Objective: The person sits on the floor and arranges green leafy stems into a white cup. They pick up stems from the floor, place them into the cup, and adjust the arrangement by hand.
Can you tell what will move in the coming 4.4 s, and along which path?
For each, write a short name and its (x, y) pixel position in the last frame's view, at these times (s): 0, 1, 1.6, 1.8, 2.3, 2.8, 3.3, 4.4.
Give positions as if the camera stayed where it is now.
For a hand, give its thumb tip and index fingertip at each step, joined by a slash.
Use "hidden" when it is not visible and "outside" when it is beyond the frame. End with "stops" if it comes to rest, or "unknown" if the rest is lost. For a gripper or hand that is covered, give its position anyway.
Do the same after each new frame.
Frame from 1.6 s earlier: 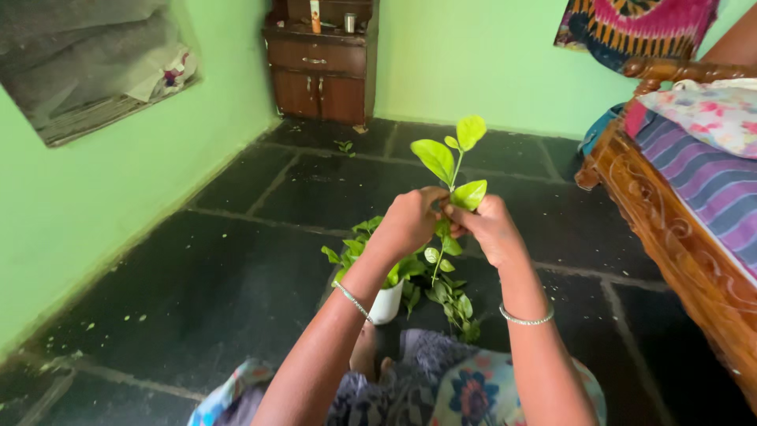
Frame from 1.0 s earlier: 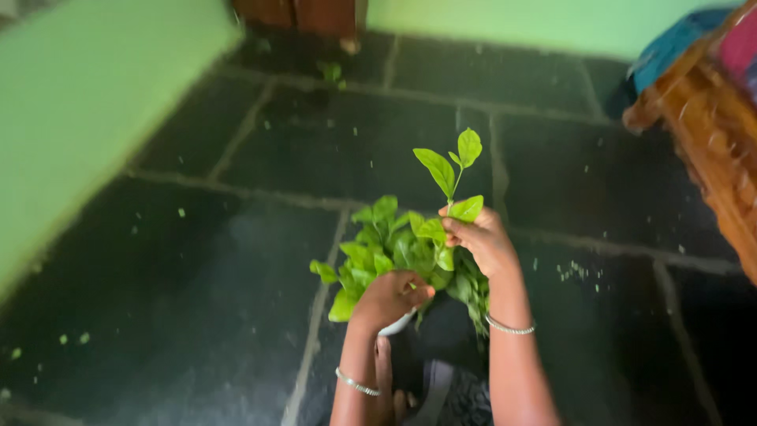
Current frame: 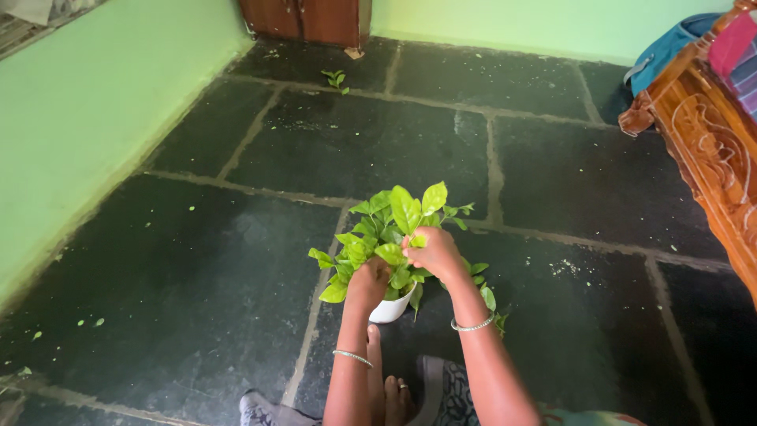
sprig with bright yellow-green leaves: (416, 220) (406, 242) (408, 254) stops
right hand: (406, 250)/(406, 247) (407, 281)/(409, 267) (406, 279)/(408, 264) (408, 283)/(411, 273) (494, 258)/(494, 252) (468, 296)/(469, 293) (473, 294)/(468, 288) (474, 290)/(475, 292)

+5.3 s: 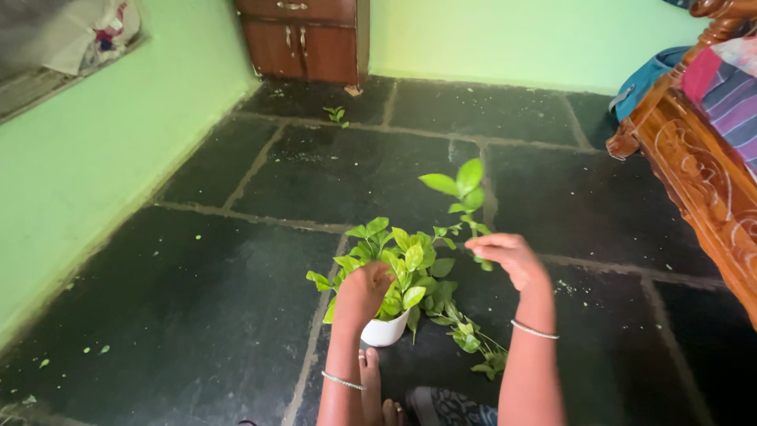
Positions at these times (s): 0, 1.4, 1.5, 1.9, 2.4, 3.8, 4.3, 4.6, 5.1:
short green leafy sprig: (467, 207) (395, 252) (395, 252) (394, 249) (397, 246) (381, 303) stops
left hand: (392, 278)/(386, 268) (388, 267)/(389, 258) (395, 268)/(397, 261) (393, 271)/(397, 267) (396, 272)/(394, 255) (385, 271)/(381, 259) (378, 264)/(376, 258) stops
right hand: (478, 252)/(471, 245) (403, 250)/(392, 245) (402, 251)/(393, 249) (402, 266)/(396, 229) (397, 261)/(393, 246) (378, 299)/(380, 284) (388, 287)/(384, 275) (384, 291)/(379, 285) (383, 294)/(382, 282)

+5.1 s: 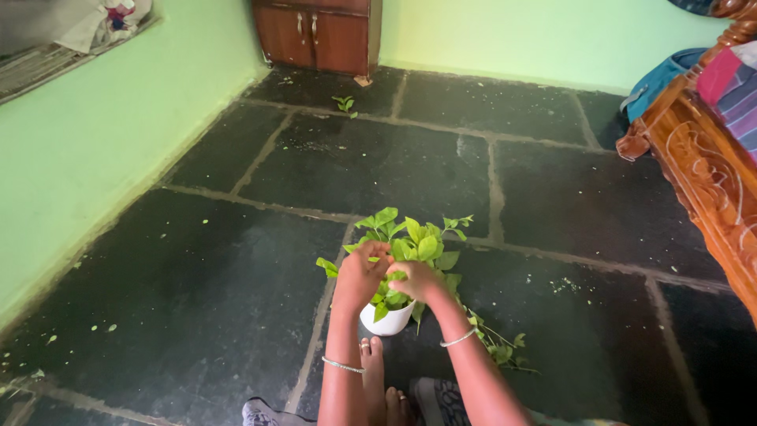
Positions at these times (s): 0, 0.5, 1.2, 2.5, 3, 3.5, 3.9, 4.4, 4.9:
sprig with dark leaves and pale tip: hidden (468, 327) (469, 329) (376, 225) (375, 226) (382, 227) (394, 225) (418, 224) (411, 237)
left hand: (388, 259)/(386, 246) (385, 260)/(383, 246) (388, 263)/(383, 250) (395, 241)/(390, 246) (392, 244)/(391, 238) (386, 241)/(388, 235) (393, 249)/(396, 242) (389, 252)/(388, 248) (385, 253)/(387, 248)
right hand: (391, 285)/(390, 273) (477, 255)/(473, 254) (481, 330)/(483, 327) (431, 254)/(427, 252) (401, 241)/(397, 239) (406, 238)/(406, 238) (397, 243)/(394, 238) (418, 248)/(418, 245) (412, 258)/(413, 255)

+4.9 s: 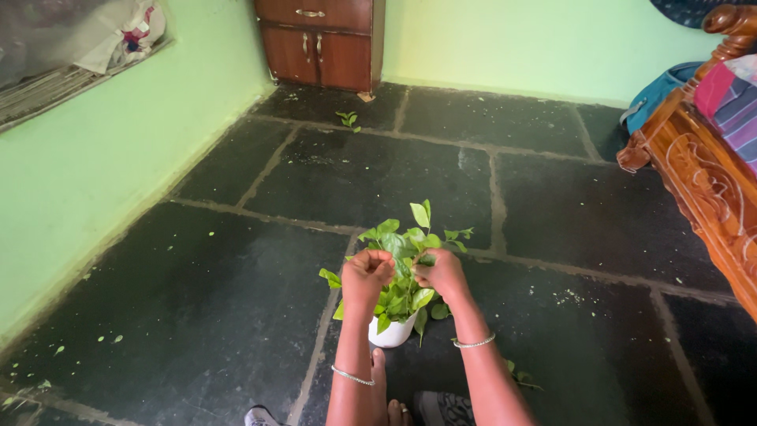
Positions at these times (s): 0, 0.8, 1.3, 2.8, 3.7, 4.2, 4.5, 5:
sprig with dark leaves and pale tip: (412, 246) (410, 267) (411, 265) (399, 281) stops
long stem with broad glossy leaves: (447, 277) (447, 277) (447, 277) (447, 277) (449, 288) (455, 287) (480, 269) (477, 185)
left hand: (387, 263)/(389, 258) (383, 260)/(383, 255) (378, 258)/(379, 252) stops
right hand: (413, 268)/(414, 265) (413, 298)/(415, 294) (421, 283)/(424, 282) (470, 279)/(469, 276) (476, 336)/(480, 341) (509, 311)/(505, 307) (522, 300)/(517, 292) (515, 248)/(510, 241)

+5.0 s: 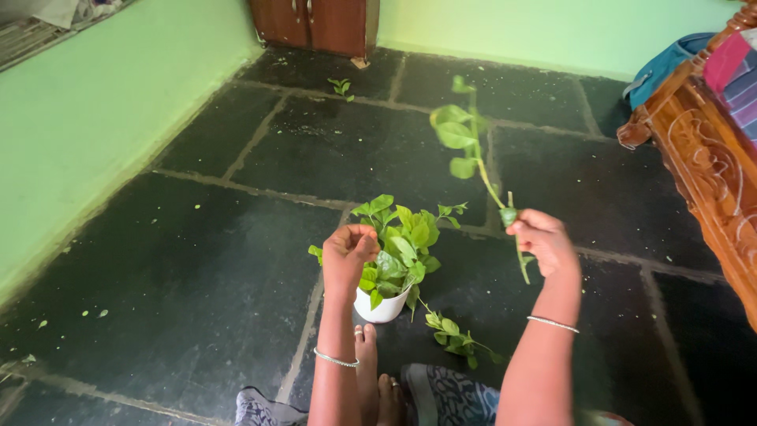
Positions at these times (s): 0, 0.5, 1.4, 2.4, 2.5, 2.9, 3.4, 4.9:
long stem with broad glossy leaves: (479, 160) (355, 201) (346, 202) (400, 209) (402, 208) (399, 212) (389, 217) (394, 241)
left hand: (369, 234)/(371, 232) (376, 226)/(375, 227) (380, 236)/(380, 241) (412, 258)/(412, 251) (414, 258)/(412, 251) (421, 245)/(397, 218) (370, 220)/(382, 228) (404, 239)/(406, 236)
right hand: (514, 226)/(509, 218) (433, 257)/(418, 249) (415, 263)/(395, 249) (413, 233)/(414, 231) (416, 230)/(416, 230) (416, 235)/(413, 229) (409, 237)/(411, 236) (419, 218)/(420, 213)

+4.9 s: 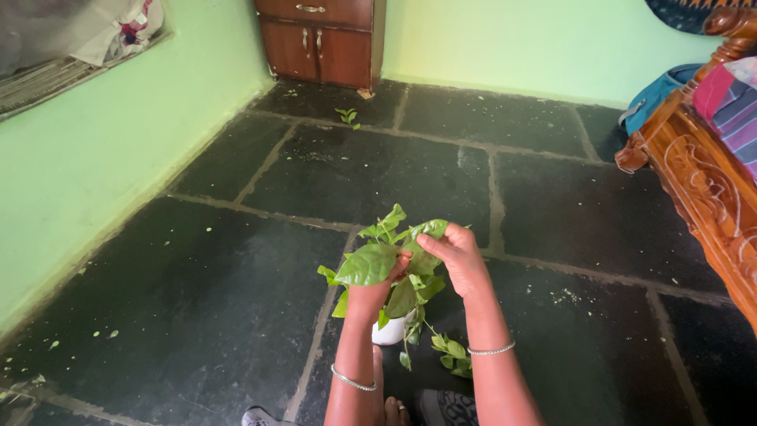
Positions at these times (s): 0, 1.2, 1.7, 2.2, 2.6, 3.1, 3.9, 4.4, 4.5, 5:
long stem with broad glossy leaves: (396, 260) (401, 269) (401, 265) (402, 262) (402, 262) (406, 264) (412, 270) (412, 267) (416, 259) (432, 251)
left hand: (406, 259)/(408, 255) (413, 271)/(409, 269) (405, 272)/(407, 266) (406, 271)/(406, 262) (404, 271)/(405, 262) (413, 271)/(411, 265) (386, 248)/(387, 255) (375, 244)/(384, 249) (380, 247)/(389, 249) (410, 283)/(413, 284)
right hand: (421, 239)/(421, 233) (432, 239)/(430, 231) (441, 240)/(437, 230) (442, 240)/(443, 231) (440, 242)/(444, 234) (422, 251)/(420, 240) (422, 250)/(425, 250) (430, 242)/(432, 238) (437, 238)/(437, 233) (463, 219)/(462, 210)

